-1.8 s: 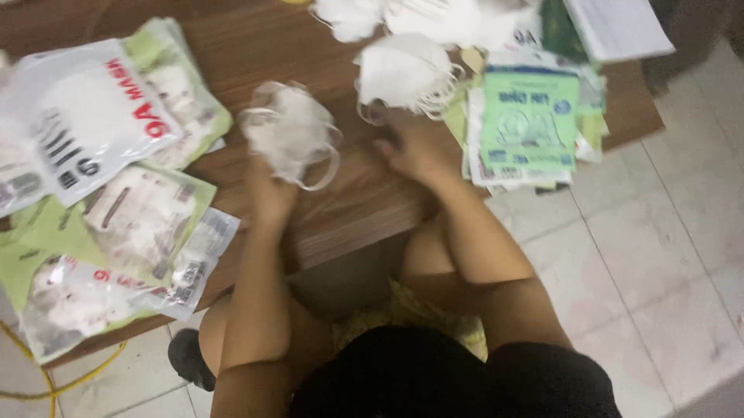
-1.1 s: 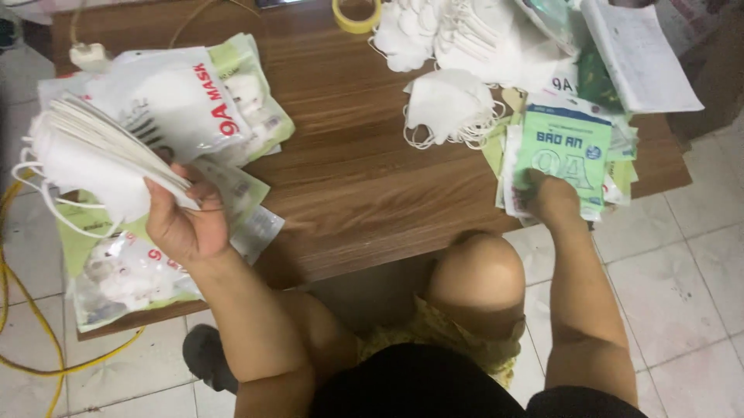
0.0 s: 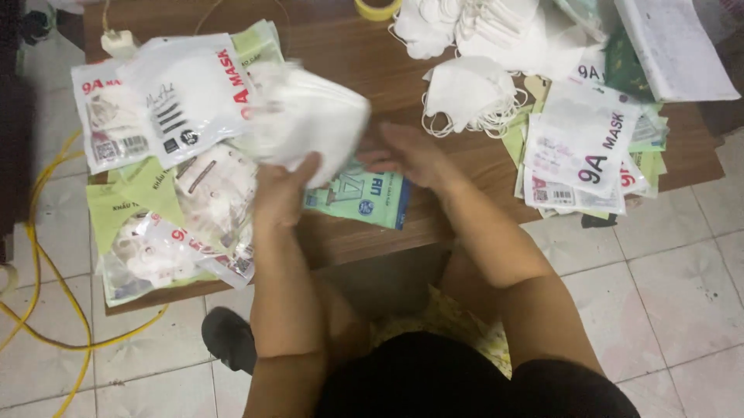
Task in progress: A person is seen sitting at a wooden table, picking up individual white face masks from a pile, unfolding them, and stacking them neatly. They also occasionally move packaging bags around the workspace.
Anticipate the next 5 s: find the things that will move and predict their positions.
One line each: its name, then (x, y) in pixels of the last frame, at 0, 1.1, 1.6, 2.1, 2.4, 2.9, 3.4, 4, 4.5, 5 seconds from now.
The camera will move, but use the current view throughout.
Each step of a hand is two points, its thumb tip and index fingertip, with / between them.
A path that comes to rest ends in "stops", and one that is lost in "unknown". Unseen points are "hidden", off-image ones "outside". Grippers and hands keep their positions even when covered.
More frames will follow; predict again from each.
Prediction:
bundle of white face masks: (308, 120) (434, 104) (437, 101) (439, 100) (414, 140) (394, 153) (389, 161) (389, 171) hidden hidden
green Bao An 9A packaging bag: (358, 195) (359, 167) (354, 166) (349, 165) (342, 171) (343, 173) (337, 180) (338, 187) (374, 192) (389, 179)
left hand: (333, 139)/(300, 149) (407, 189)/(389, 154) (398, 193)/(394, 154) (384, 186)/(379, 166) (390, 178)/(380, 160) (381, 153)/(366, 151) (361, 166)/(348, 141) (384, 160)/(375, 134) (420, 171)/(406, 182) (350, 146)/(356, 162)
right hand: (378, 127)/(365, 132) (432, 113)/(439, 100) (435, 111)/(443, 99) (438, 111)/(446, 96) (412, 146)/(409, 116) (400, 166)/(391, 148) (388, 170)/(384, 155) (379, 158)/(382, 155) (406, 142)/(413, 136) (413, 131)/(425, 122)

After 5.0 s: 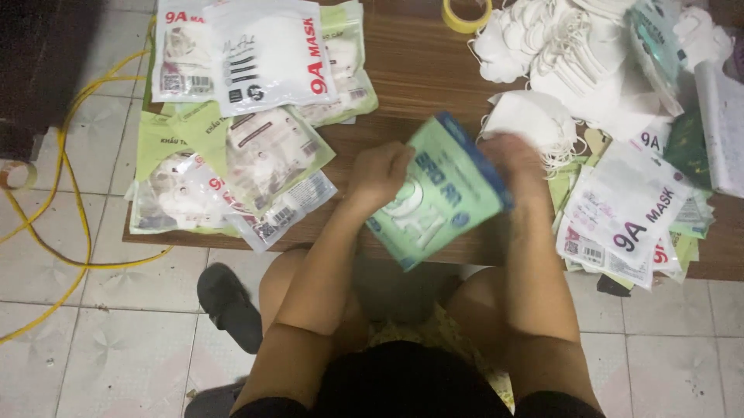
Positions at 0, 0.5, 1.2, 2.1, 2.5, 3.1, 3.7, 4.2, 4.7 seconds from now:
green Bao An 9A packaging bag: (436, 192) (323, 102) (225, 63) stops
white face mask: hidden hidden hidden (509, 120) (487, 128) (418, 169) (401, 159) (412, 176) (409, 159)
white face mask: hidden hidden hidden hidden hidden (500, 119) (452, 177) (434, 184) hidden
left hand: (410, 150)/(408, 166) (282, 117)/(234, 98) (277, 123)/(244, 107) (402, 151)/(396, 134) (397, 147)/(398, 131) (393, 144)/(406, 152) (385, 141)/(388, 141) (411, 151)/(420, 155) (398, 144)/(402, 143)
right hand: (465, 148)/(478, 141) (334, 121)/(349, 101) (344, 75)/(351, 50) (510, 129)/(525, 107) (508, 120)/(511, 116) (503, 113)/(525, 94) (463, 152)/(464, 144) (441, 156)/(440, 154) (505, 117)/(512, 109)

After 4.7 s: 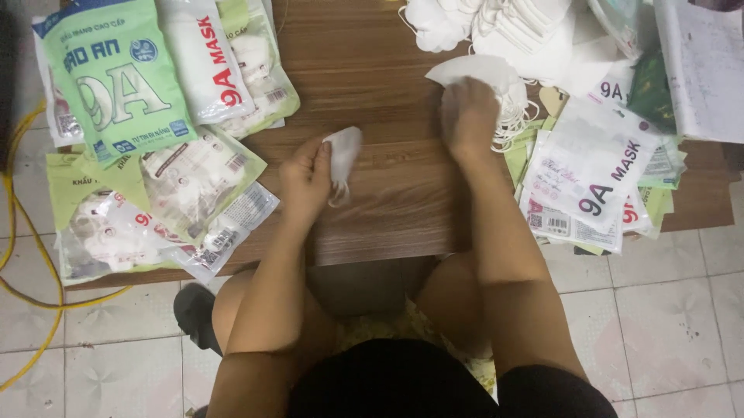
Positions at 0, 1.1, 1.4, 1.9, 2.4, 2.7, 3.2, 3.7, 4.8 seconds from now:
small pile of white face masks: (486, 93) (455, 112) (490, 112) stops
white face mask: (341, 157) (333, 152) (333, 151) (333, 152) (332, 151) (334, 152) (342, 161) (339, 155) (361, 167)
white face mask: hidden (436, 106) (442, 104) (452, 99) (448, 112) (442, 124) (352, 161) hidden hidden
white face mask: hidden hidden hidden hidden hidden hidden (464, 109) (392, 167) (370, 168)
left hand: (324, 144)/(331, 140) (309, 136)/(317, 130) (309, 137)/(317, 131) (309, 138)/(317, 131) (307, 138)/(314, 131) (306, 136)/(317, 131) (317, 141)/(326, 138) (321, 142)/(328, 138) (343, 152)/(347, 144)
right hand: (447, 94)/(454, 84) (445, 118)/(484, 84) (464, 106)/(476, 92) (480, 102)/(494, 83) (439, 147)/(436, 116) (467, 105)/(469, 98) (458, 116)/(472, 90) (400, 141)/(405, 130) (404, 116)/(404, 110)

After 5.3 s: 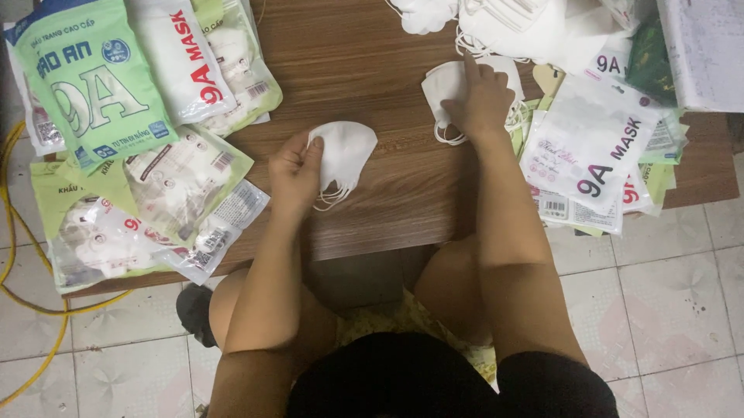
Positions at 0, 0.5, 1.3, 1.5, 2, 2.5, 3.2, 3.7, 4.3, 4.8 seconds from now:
white face mask: (342, 153) (335, 148) (342, 160) (342, 161) (351, 164) (341, 149) (340, 152) (326, 145) (324, 145) (350, 162)
white face mask: (453, 93) (428, 109) (359, 164) (360, 166) (358, 163) hidden hidden hidden hidden hidden
white face mask: hidden hidden hidden hidden hidden (460, 92) (458, 83) (387, 146) (386, 145) (369, 165)
left hand: (318, 140)/(325, 131) (311, 131)/(315, 125) (319, 135)/(329, 130) (322, 136)/(333, 133) (324, 140)/(328, 129) (318, 141)/(322, 128) (316, 140)/(322, 127) (305, 133)/(307, 126) (301, 132)/(304, 123) (330, 141)/(340, 135)
right hand: (444, 102)/(466, 55) (425, 121)/(439, 95) (358, 145)/(368, 143) (358, 142)/(368, 147) (373, 131)/(379, 125) (462, 95)/(498, 53) (440, 96)/(444, 93) (412, 105)/(410, 99) (387, 128)/(389, 117) (363, 143)/(369, 142)

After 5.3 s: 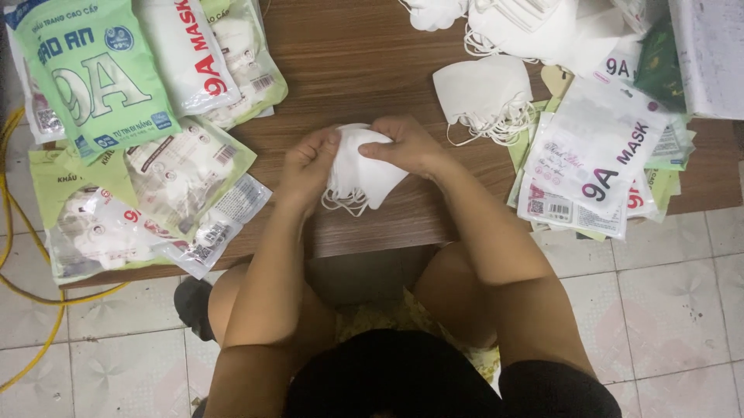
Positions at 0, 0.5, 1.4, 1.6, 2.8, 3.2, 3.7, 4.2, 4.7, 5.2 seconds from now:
small pile of white face masks: (484, 95) (484, 95) (484, 95) (484, 95) (484, 95) (474, 89) (473, 93) (434, 110) stops
white face mask: (355, 163) (361, 158) (337, 140) (333, 140) (333, 140) (331, 139) (332, 140) (335, 141) stops
white face mask: hidden hidden (469, 88) (463, 83) (349, 128) (347, 128) (348, 129) (350, 132) (354, 140) (348, 139)
white face mask: hidden hidden hidden hidden (495, 83) (487, 71) (495, 78) (460, 96) (455, 100) (455, 100)
left hand: (336, 133)/(345, 131) (344, 144)/(342, 115) (325, 139)/(334, 123) (328, 138)/(331, 123) (319, 128)/(323, 120) (317, 128)/(325, 124) (318, 129)/(325, 129) (318, 124)/(325, 124) (325, 132)/(330, 130) (324, 134)/(327, 129)
right hand: (361, 147)/(368, 147) (361, 143)/(367, 127) (481, 91)/(503, 82) (485, 74)/(495, 76) (490, 93)/(530, 68) (489, 84)/(501, 74) (498, 74)/(498, 66) (461, 91)/(475, 71) (456, 99)/(465, 78) (461, 80)/(463, 68)

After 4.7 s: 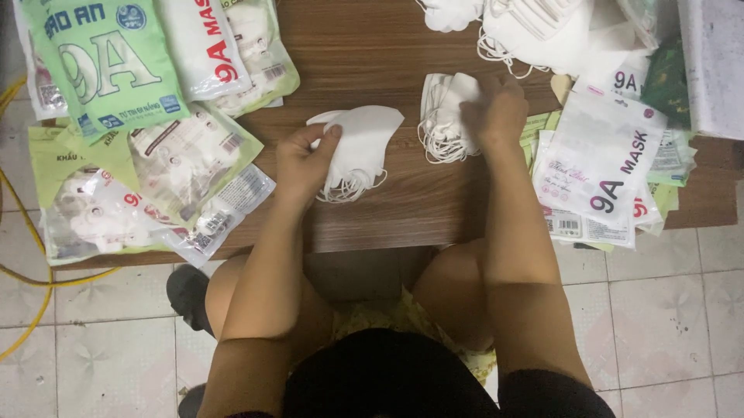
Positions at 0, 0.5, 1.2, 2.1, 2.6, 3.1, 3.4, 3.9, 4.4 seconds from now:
white face mask: (349, 145) (345, 143) (355, 155) (356, 149) (358, 155) (349, 146) (352, 148) (361, 162) (364, 155)
white face mask: (465, 104) (466, 105) (400, 163) hidden hidden hidden hidden hidden hidden
white face mask: hidden hidden hidden hidden (466, 106) (460, 106) (435, 104) (386, 167) (379, 158)
left hand: (337, 128)/(341, 127) (335, 130)/(338, 126) (348, 136)/(354, 136) (350, 142)/(355, 137) (346, 140)/(349, 137) (341, 135)/(342, 130) (340, 135)/(340, 130) (348, 136)/(354, 138) (352, 137)/(351, 133)
right hand: (467, 104)/(476, 83) (473, 86)/(476, 74) (403, 142)/(403, 130) (447, 95)/(444, 90) (466, 109)/(473, 77) (479, 80)/(471, 68) (464, 93)/(458, 90) (386, 134)/(386, 129) (399, 119)/(402, 111)

